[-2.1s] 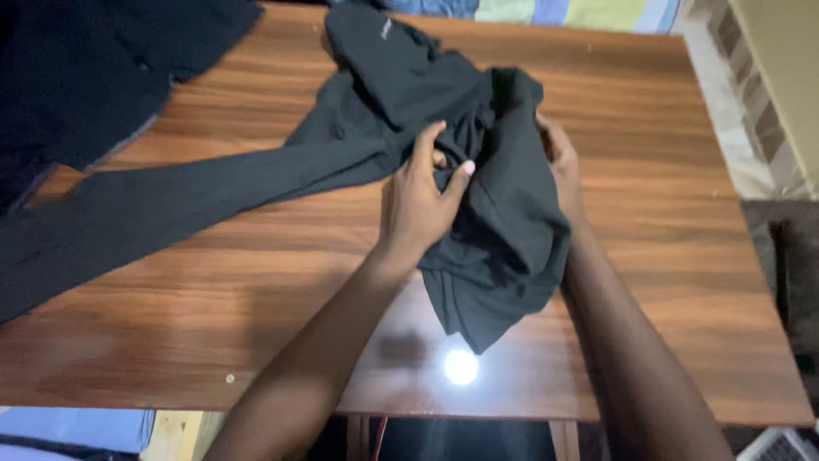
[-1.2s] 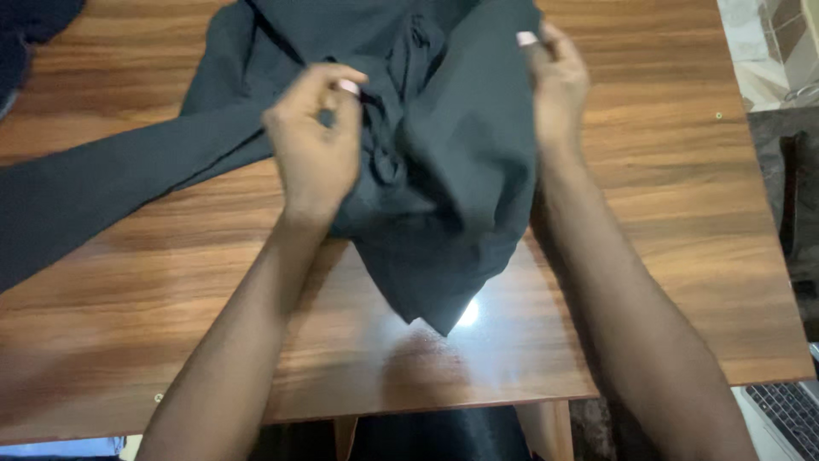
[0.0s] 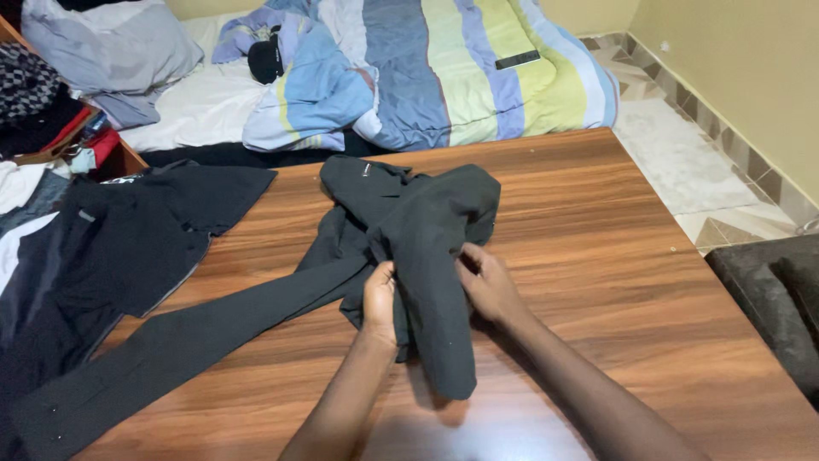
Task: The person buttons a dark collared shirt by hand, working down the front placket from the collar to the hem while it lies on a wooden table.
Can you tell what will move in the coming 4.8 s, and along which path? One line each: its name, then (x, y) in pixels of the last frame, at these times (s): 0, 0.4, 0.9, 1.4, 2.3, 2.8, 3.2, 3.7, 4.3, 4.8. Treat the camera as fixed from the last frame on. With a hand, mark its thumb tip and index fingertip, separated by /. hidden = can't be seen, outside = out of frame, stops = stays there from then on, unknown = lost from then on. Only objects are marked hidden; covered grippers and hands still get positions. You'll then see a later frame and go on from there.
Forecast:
left hand: (399, 261)/(427, 256) (411, 257)/(425, 239) (361, 240)/(339, 223) (492, 308)/(477, 256) (472, 274)/(462, 251) (460, 267)/(457, 265) (455, 266)/(454, 261) (461, 268)/(454, 263) stops
right hand: (451, 260)/(443, 250) (455, 257)/(451, 239) (528, 199)/(525, 203) (502, 211)/(512, 212) (476, 265)/(475, 258) (475, 260)/(478, 259) (472, 262)/(467, 265) (479, 261)/(474, 262) (476, 265)/(473, 266) (473, 268)/(468, 267)

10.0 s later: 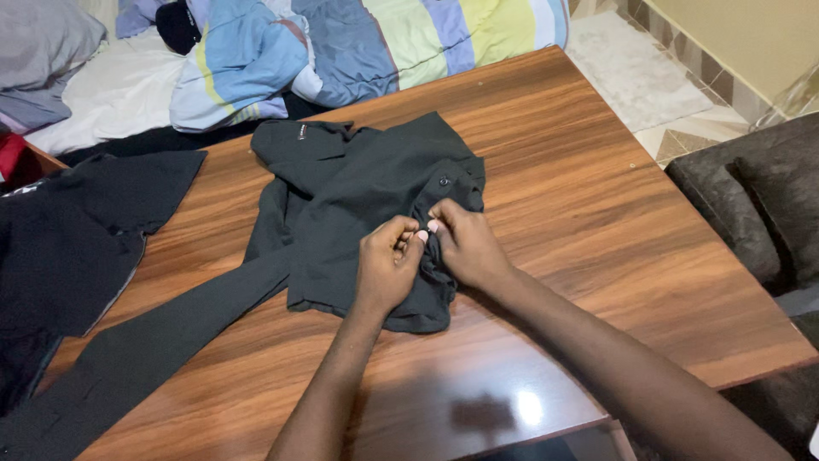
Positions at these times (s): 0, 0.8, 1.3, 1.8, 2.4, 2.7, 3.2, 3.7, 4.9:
dark grey long-sleeved collared shirt: (356, 224) (370, 239) (374, 242) (371, 246) (372, 244) (374, 243) (377, 245) (377, 246) (384, 254)
left hand: (421, 233)/(419, 230) (421, 260)/(403, 253) (452, 247)/(441, 222) (422, 236)/(417, 235) (432, 240)/(429, 241) (435, 237)/(431, 236) (427, 235)/(425, 232) (424, 234)/(425, 233) (431, 241)/(426, 231)
right hand: (436, 223)/(434, 217) (482, 205)/(493, 186) (443, 221)/(453, 222) (437, 233)/(435, 219) (440, 246)/(443, 236) (437, 243)/(447, 232) (444, 234)/(449, 210) (445, 236)/(447, 216) (458, 234)/(460, 221)

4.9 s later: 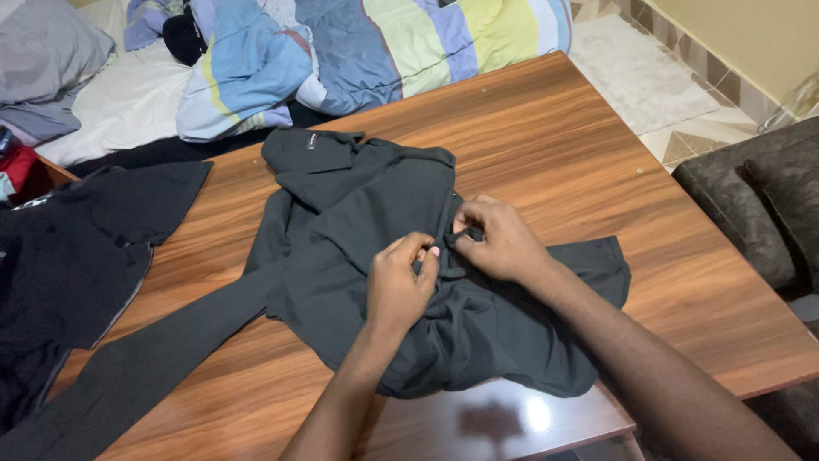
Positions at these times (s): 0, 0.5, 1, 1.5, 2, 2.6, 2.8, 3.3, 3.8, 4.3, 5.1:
right hand: (461, 240)/(463, 227) (443, 243)/(450, 235) (439, 246)/(448, 239) (445, 233)/(452, 224) (438, 231)/(442, 232) (440, 230)/(448, 232) (439, 232)/(441, 238) stops

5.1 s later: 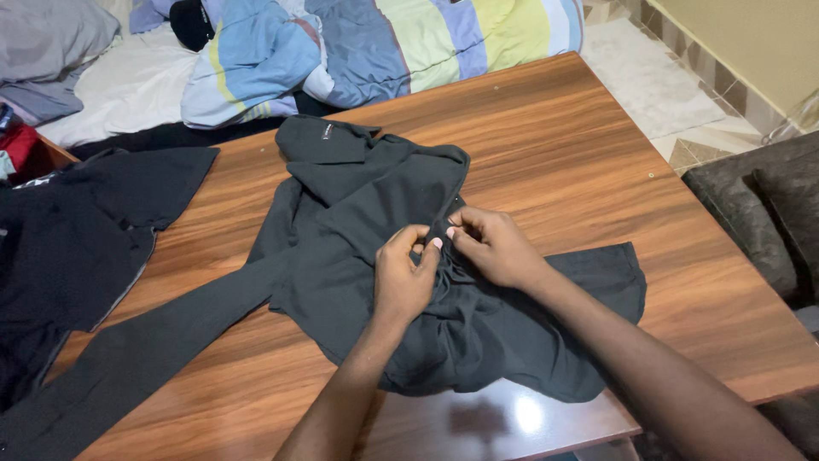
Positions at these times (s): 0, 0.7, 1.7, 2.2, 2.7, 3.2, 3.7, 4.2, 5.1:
dark grey long-sleeved collared shirt: (395, 261) (394, 262) (414, 279) (410, 279) stops
left hand: (434, 244)/(434, 238) (433, 244)/(433, 236) (448, 239)/(411, 225) (403, 244)/(381, 218) (456, 248)/(448, 224) (444, 243)/(433, 245) (442, 243)/(432, 240) (444, 241)/(437, 238) (443, 248)/(439, 241)
right hand: (452, 233)/(451, 234) (452, 237)/(453, 239) (455, 238)/(451, 205) (446, 227)/(451, 204) (452, 231)/(454, 226) (446, 237)/(451, 230) (445, 229)/(450, 225) (451, 226)/(446, 238) (446, 247)/(449, 234)

